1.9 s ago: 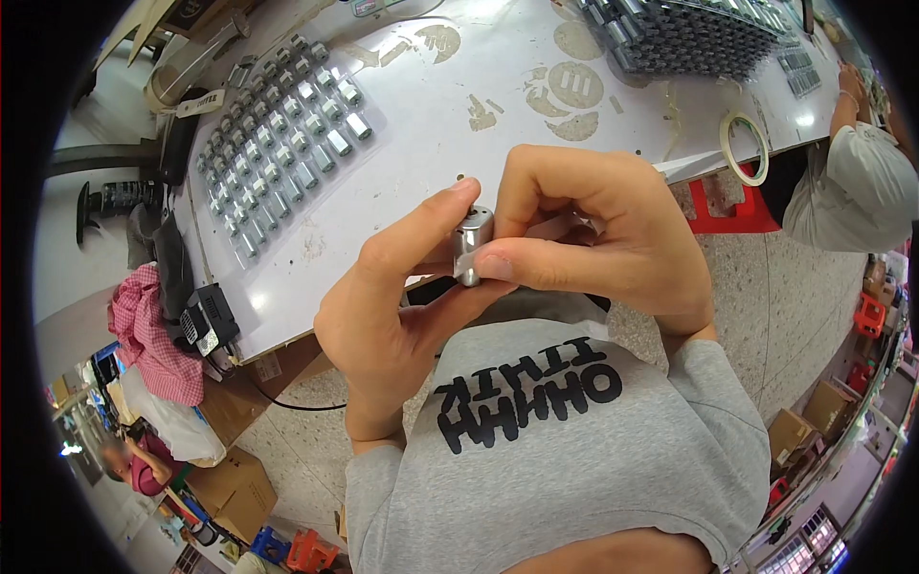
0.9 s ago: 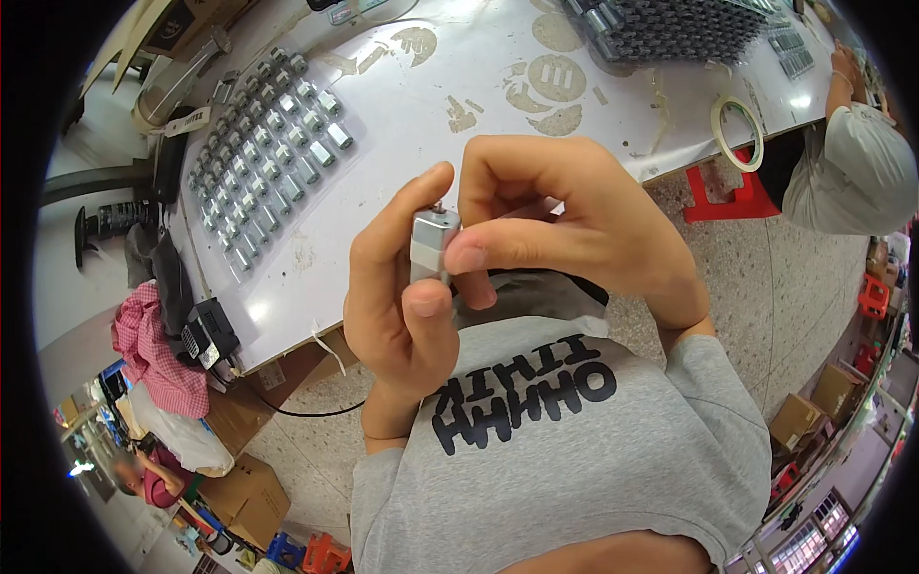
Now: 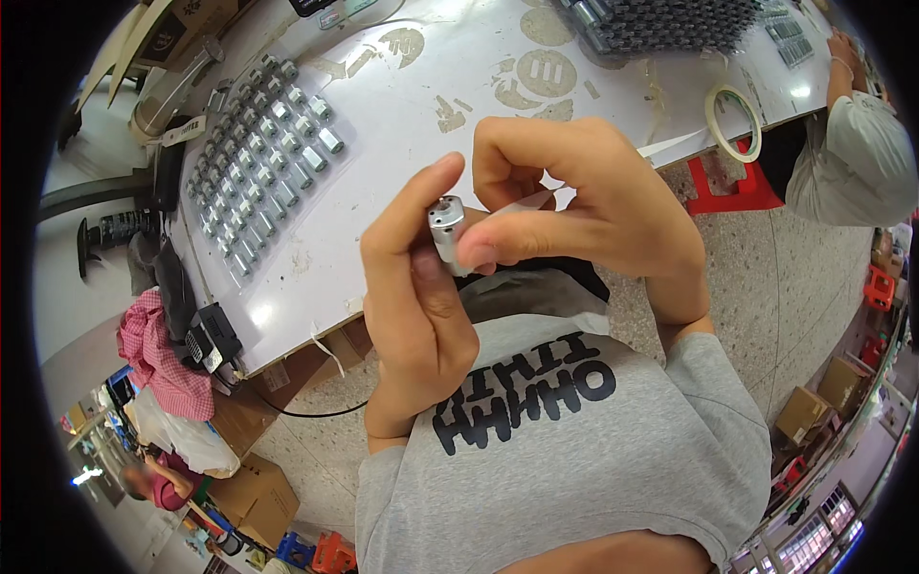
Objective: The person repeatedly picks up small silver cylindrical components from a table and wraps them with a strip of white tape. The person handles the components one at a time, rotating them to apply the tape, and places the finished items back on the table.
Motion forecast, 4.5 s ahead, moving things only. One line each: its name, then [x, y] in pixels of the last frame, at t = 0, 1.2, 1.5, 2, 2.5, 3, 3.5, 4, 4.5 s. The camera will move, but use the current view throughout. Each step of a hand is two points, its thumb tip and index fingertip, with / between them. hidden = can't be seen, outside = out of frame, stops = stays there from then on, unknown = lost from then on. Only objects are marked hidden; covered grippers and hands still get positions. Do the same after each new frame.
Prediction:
small silver cylindrical motor: [449, 234] [445, 210] [440, 223] [459, 220] [454, 176] [462, 174] [474, 177] [467, 169] [468, 207]
left hand: [444, 257]/[418, 164] [486, 224]/[412, 161] [480, 240]/[412, 178] [479, 263]/[418, 172] [478, 209]/[446, 129] [446, 203]/[441, 148] [467, 215]/[439, 137] [476, 196]/[447, 129] [490, 234]/[447, 161]
right hand: [472, 252]/[515, 209] [511, 231]/[530, 216] [508, 220]/[522, 211] [495, 223]/[507, 209] [493, 205]/[498, 189] [509, 204]/[515, 197] [501, 205]/[516, 192] [511, 205]/[513, 205] [518, 226]/[535, 225]

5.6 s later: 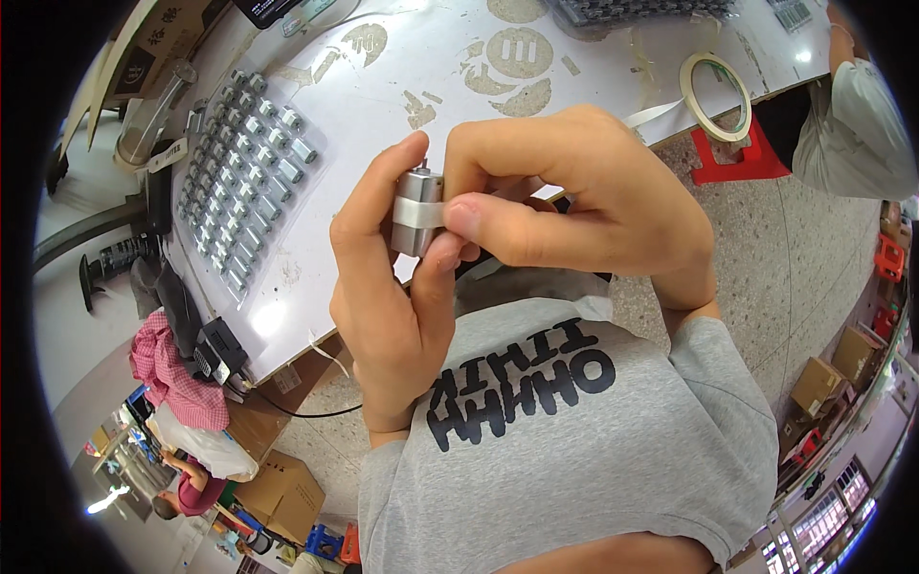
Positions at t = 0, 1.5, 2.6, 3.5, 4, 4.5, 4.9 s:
small silver cylindrical motor: [416, 212] [438, 188] [216, 321] [233, 290] stops
small silver cylindrical motor: [235, 281] [235, 281] [235, 281] [235, 281] [233, 288] [238, 279] [466, 165]
roll of white tape: [715, 96] [715, 96] hidden hidden hidden [675, 98] [687, 90]
left hand: [465, 227]/[391, 149] [443, 211]/[435, 175] [221, 318]/[221, 310] [239, 304]/[232, 294] [241, 290]/[223, 276] [246, 291]/[232, 273] [467, 201]/[444, 161]
right hand: [472, 216]/[485, 216] [489, 203]/[473, 196] [606, 86]/[552, 64] [536, 99]/[506, 94] [537, 119]/[507, 99] [541, 166]/[513, 154] [502, 215]/[499, 204]

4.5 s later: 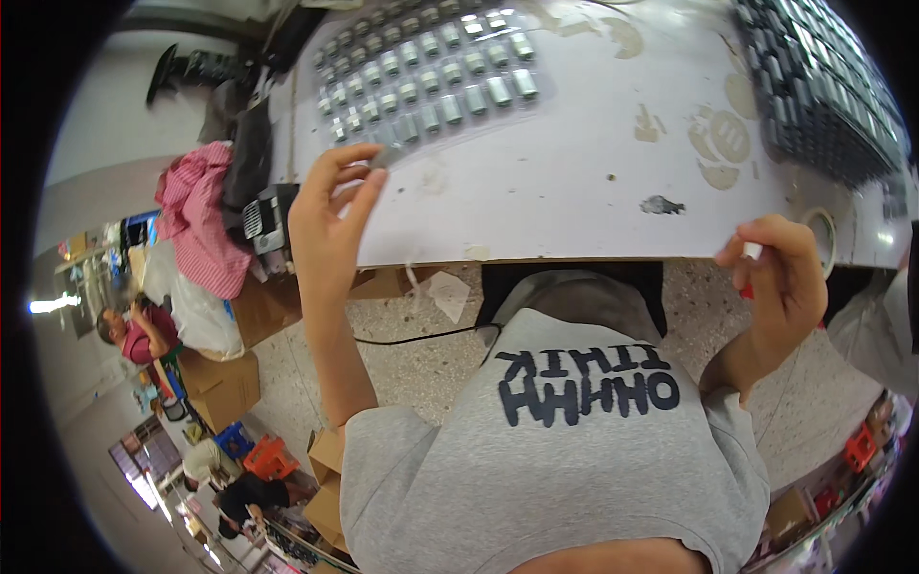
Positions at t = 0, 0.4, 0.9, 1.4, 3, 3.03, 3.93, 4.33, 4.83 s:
small silver cylindrical motor: [382, 159] [709, 212] [719, 226] [714, 254] [700, 244] [701, 243] [708, 214] [701, 225] [696, 232]
roll of white tape: [816, 243] [845, 254] [857, 265] stops
left hand: [382, 177]/[376, 150] [710, 239]/[704, 199] [721, 267]/[742, 179] [712, 284]/[748, 212] [719, 287]/[723, 187] [720, 289]/[722, 187] [723, 244]/[720, 168] [704, 246]/[731, 186] [702, 265]/[714, 194]
right hand: [751, 244]/[747, 228] [737, 266]/[732, 256] [755, 277]/[752, 273] [760, 287]/[753, 286] [760, 279]/[753, 279] [760, 279]/[753, 280] [739, 247]/[732, 233] [748, 265]/[751, 262] [766, 266]/[761, 264]

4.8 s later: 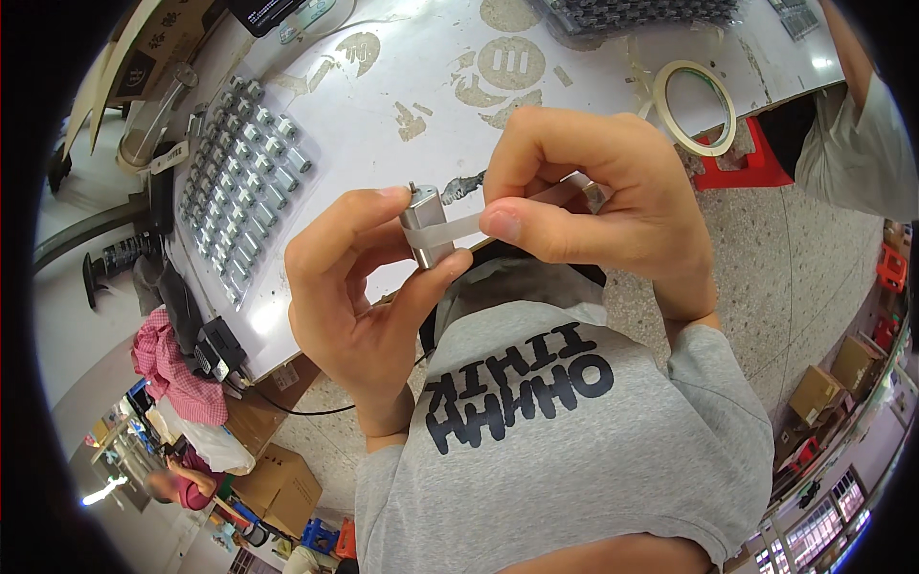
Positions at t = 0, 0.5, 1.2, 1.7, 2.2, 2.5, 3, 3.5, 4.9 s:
small silver cylindrical motor: [427, 227] [425, 248] [458, 203] [457, 203] [451, 222] [440, 222] [477, 195] [475, 187] [470, 160]
left hand: [463, 252]/[369, 199] [476, 286]/[360, 205] [476, 229]/[425, 143] [492, 235]/[407, 154] [482, 302]/[378, 174] [442, 291]/[414, 176] [504, 225]/[439, 136] [509, 219]/[430, 129] [481, 179]/[435, 107]
right hand: [505, 222]/[515, 215] [486, 226]/[493, 226] [488, 219]/[502, 212] [526, 224]/[542, 221] [502, 220]/[513, 214] [482, 239]/[514, 208] [515, 221]/[514, 199] [513, 197]/[536, 199] [514, 178]/[512, 179]

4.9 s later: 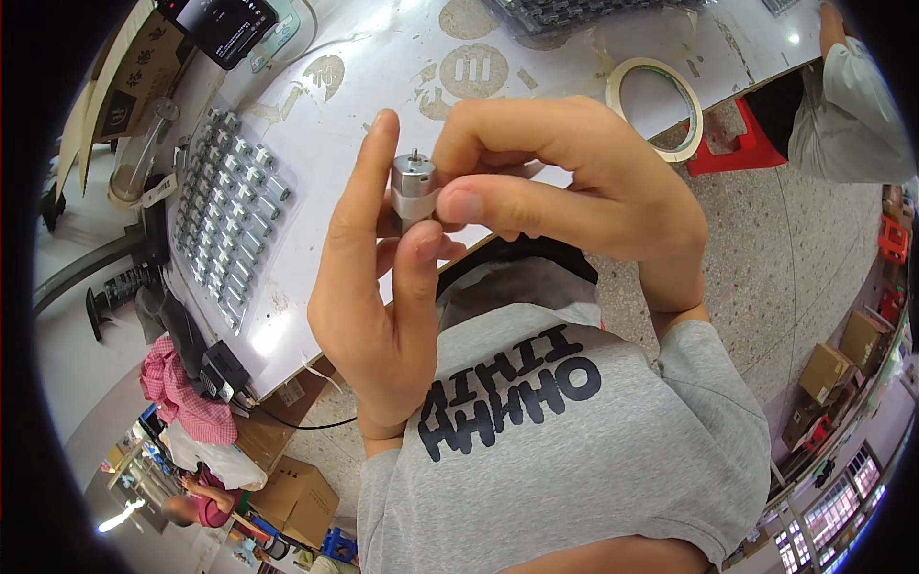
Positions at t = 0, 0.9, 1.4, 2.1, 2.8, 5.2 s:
small silver cylindrical motor: [414, 191] [430, 201] [439, 201] [447, 189] [447, 229] hidden
small silver cylindrical motor: [235, 298] [235, 298] [235, 298] [235, 298] [235, 298] [210, 327]
roll of white tape: [653, 110] [653, 113] [662, 129] hidden hidden [654, 127]
left hand: [420, 213]/[378, 138] [444, 221]/[418, 138] [436, 245]/[410, 152] [468, 218]/[443, 162] [453, 249]/[474, 246] [242, 306]/[223, 295]
right hand: [456, 207]/[463, 202] [474, 220]/[485, 206] [473, 228]/[494, 221] [489, 218]/[502, 207] [485, 341]/[464, 337] unknown

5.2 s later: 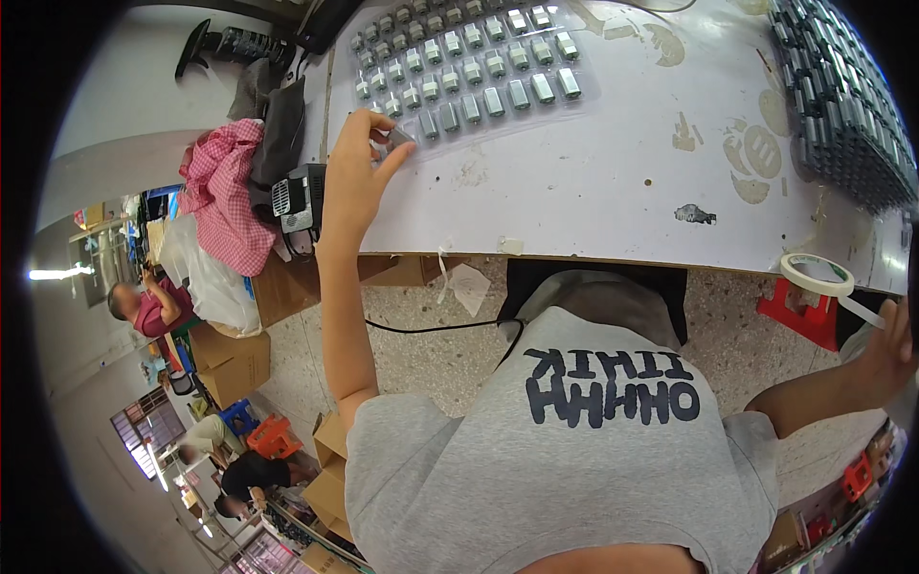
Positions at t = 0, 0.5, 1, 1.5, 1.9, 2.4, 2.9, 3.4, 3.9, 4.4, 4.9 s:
small silver cylindrical motor: [399, 138] [517, 164] [749, 256] [746, 281] [739, 275] [726, 278] [757, 289] [767, 277] [747, 272] [736, 273] [757, 266]
roll of white tape: [817, 274] [791, 278] hidden hidden hidden hidden hidden hidden hidden hidden hidden
left hand: [406, 148]/[391, 123] [519, 174]/[518, 149] [731, 286]/[740, 206] [705, 303]/[752, 235] [705, 293]/[746, 242] [709, 319]/[722, 228] [749, 317]/[746, 223] [762, 293]/[771, 208] [723, 284]/[751, 220] [727, 306]/[735, 210] [766, 316]/[695, 179]

